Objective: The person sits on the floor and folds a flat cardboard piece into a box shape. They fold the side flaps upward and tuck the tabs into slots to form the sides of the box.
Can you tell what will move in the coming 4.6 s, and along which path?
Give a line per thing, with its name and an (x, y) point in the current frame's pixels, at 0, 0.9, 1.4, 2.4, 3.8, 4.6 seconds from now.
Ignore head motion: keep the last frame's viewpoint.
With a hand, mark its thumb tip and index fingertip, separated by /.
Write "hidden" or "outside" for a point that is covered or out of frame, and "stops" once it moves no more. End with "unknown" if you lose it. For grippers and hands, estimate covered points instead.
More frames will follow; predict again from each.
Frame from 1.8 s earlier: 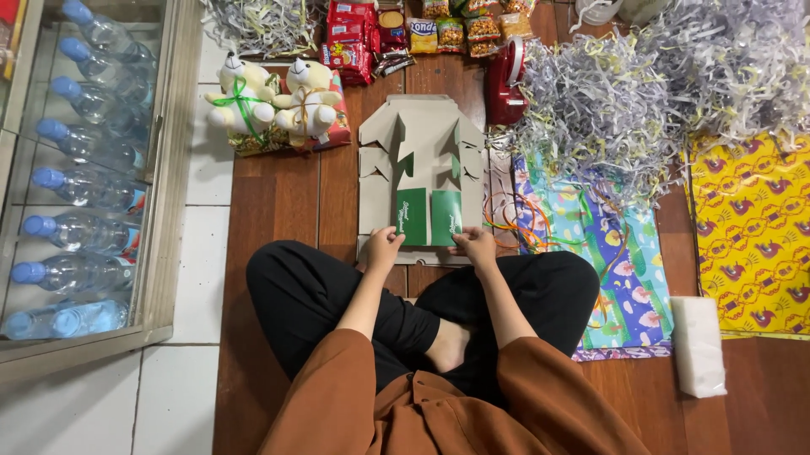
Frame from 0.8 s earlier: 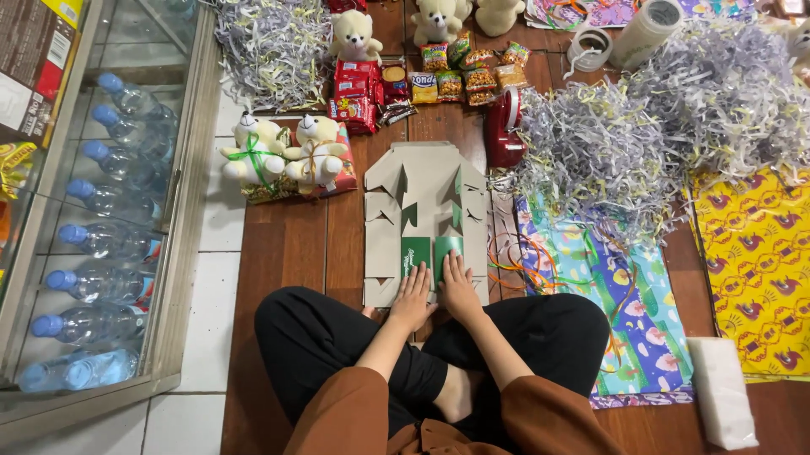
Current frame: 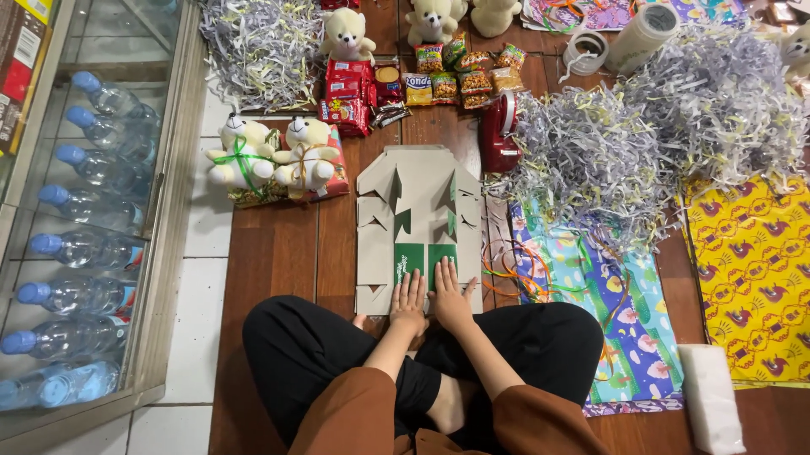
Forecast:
green and tan cardboard box blank: (424, 225) (424, 224) (423, 229) (426, 240) (421, 255) (423, 237)
left hand: (429, 318)/(421, 278) (430, 316)/(421, 278) (415, 291)/(410, 274) (394, 282)/(387, 276) (387, 287)/(385, 272) (399, 220)/(380, 187)
right hand: (428, 292)/(436, 264) (437, 291)/(448, 266) (446, 289)/(448, 273) (455, 283)/(462, 273) (456, 222)/(463, 221) (458, 216)/(467, 185)

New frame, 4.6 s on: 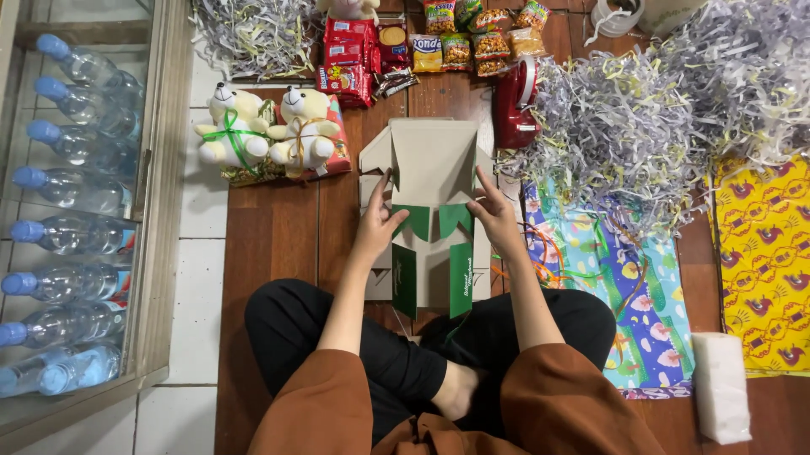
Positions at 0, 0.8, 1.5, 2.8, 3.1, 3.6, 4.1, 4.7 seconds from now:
left hand: (406, 210)/(386, 173) (403, 181)/(392, 185) (403, 190)/(398, 198) (437, 255)/(418, 224) (433, 259)/(418, 226) (431, 263)/(417, 225) (438, 275)/(417, 225) (439, 275)/(418, 225)
right hand: (471, 205)/(481, 171) (496, 173)/(475, 155) (461, 188)/(466, 186) (420, 210)/(437, 184) (421, 217)/(436, 191) (422, 223)/(433, 197) stops

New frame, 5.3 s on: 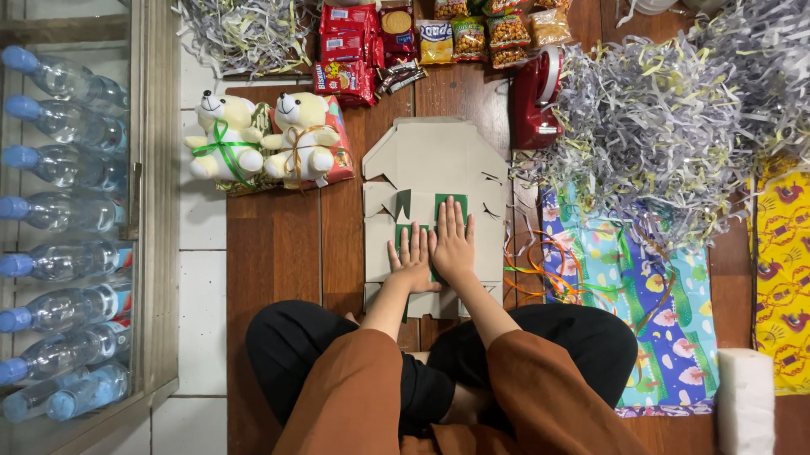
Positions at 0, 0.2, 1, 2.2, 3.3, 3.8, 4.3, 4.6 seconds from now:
left hand: (446, 288)/(424, 233) (446, 289)/(424, 232) (403, 274)/(391, 265) (431, 303)/(421, 273) (434, 302)/(434, 272) (440, 327)/(430, 272) (437, 312)/(431, 269) (440, 323)/(427, 272)
right hand: (430, 233)/(441, 205) (431, 237)/(444, 208) (455, 335)/(448, 320) (472, 292)/(476, 264) (430, 275)/(449, 248) (429, 271)/(451, 244) (428, 270)/(450, 244) (433, 279)/(451, 250)

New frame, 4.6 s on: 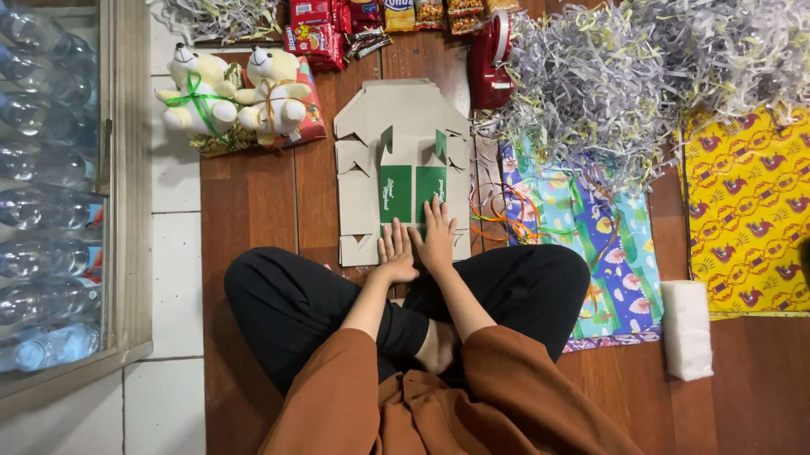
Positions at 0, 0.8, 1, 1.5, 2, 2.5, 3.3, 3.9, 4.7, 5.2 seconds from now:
green and tan cardboard box blank: (414, 193) (419, 207) (415, 203) (414, 207) (412, 201) (415, 201) (417, 198) (420, 200) (423, 203) (427, 204)
left hand: (418, 274)/(404, 227) (396, 234)/(392, 230) (399, 232)/(395, 231) (383, 233)/(380, 233) (378, 227)/(364, 229) (392, 228)/(387, 225) (391, 236)/(385, 224) (397, 239)/(390, 224) (402, 245)/(394, 224) (401, 247)/(394, 227)
right hand: (409, 230)/(425, 202) (406, 256)/(417, 228) (404, 261)/(405, 235) (406, 275)/(427, 228) (408, 274)/(410, 259) (409, 260)/(401, 247) (416, 251)/(410, 245) stops

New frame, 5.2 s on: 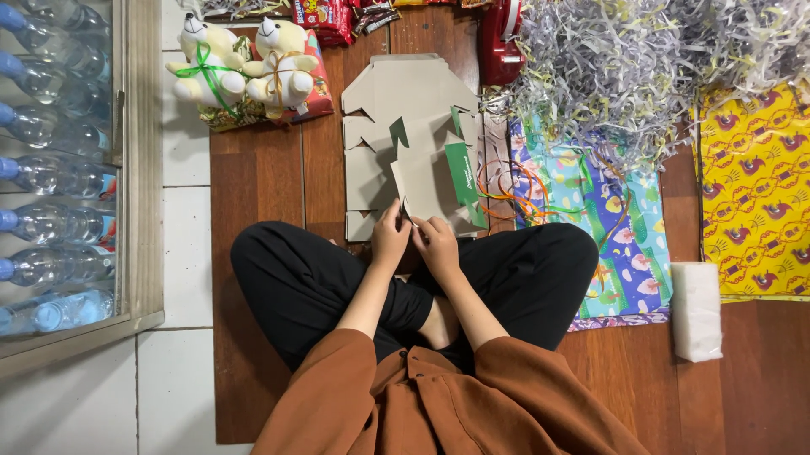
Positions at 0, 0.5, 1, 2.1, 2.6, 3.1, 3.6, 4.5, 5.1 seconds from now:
green and tan cardboard box blank: (429, 176) (432, 176) (438, 176) (440, 185) (440, 179) (434, 156) (412, 154) (416, 155) (424, 157)
left hand: (404, 220)/(397, 200) (407, 218)/(402, 200) (412, 218)/(409, 203) (411, 215)/(401, 206) (415, 211)/(404, 205) (405, 208)/(396, 187) (392, 205)/(384, 203) (397, 203)/(389, 200) (399, 206)/(390, 201)
right hand: (416, 228)/(414, 219) (426, 223)/(423, 222) (433, 220)/(431, 220) (425, 227)/(415, 205) (488, 195)/(488, 181) (476, 194)/(476, 175) (430, 217)/(452, 186) (456, 220)/(444, 195) (467, 200)/(481, 195)

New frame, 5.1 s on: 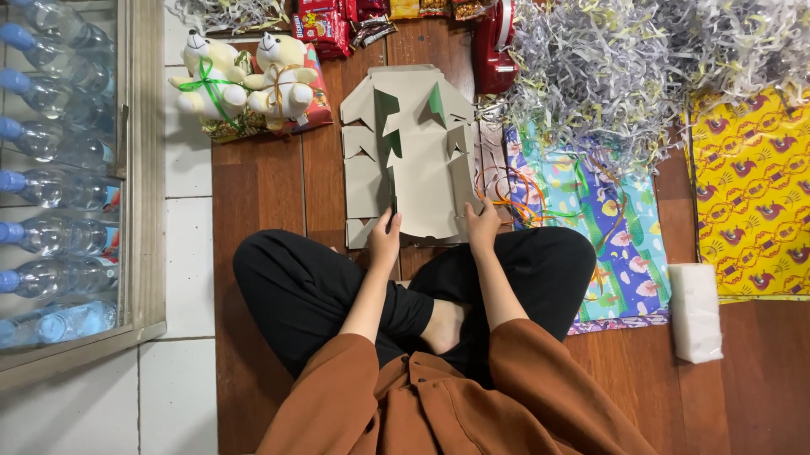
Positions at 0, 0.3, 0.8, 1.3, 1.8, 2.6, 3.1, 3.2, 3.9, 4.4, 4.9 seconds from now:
right hand: (465, 206)/(478, 200) (463, 209)/(479, 206) (464, 209)/(469, 205) (473, 203)/(477, 200) (477, 208)/(479, 196) (464, 210)/(471, 203) (466, 206)/(474, 201) (467, 207)/(475, 201) (460, 206)/(468, 210) stops

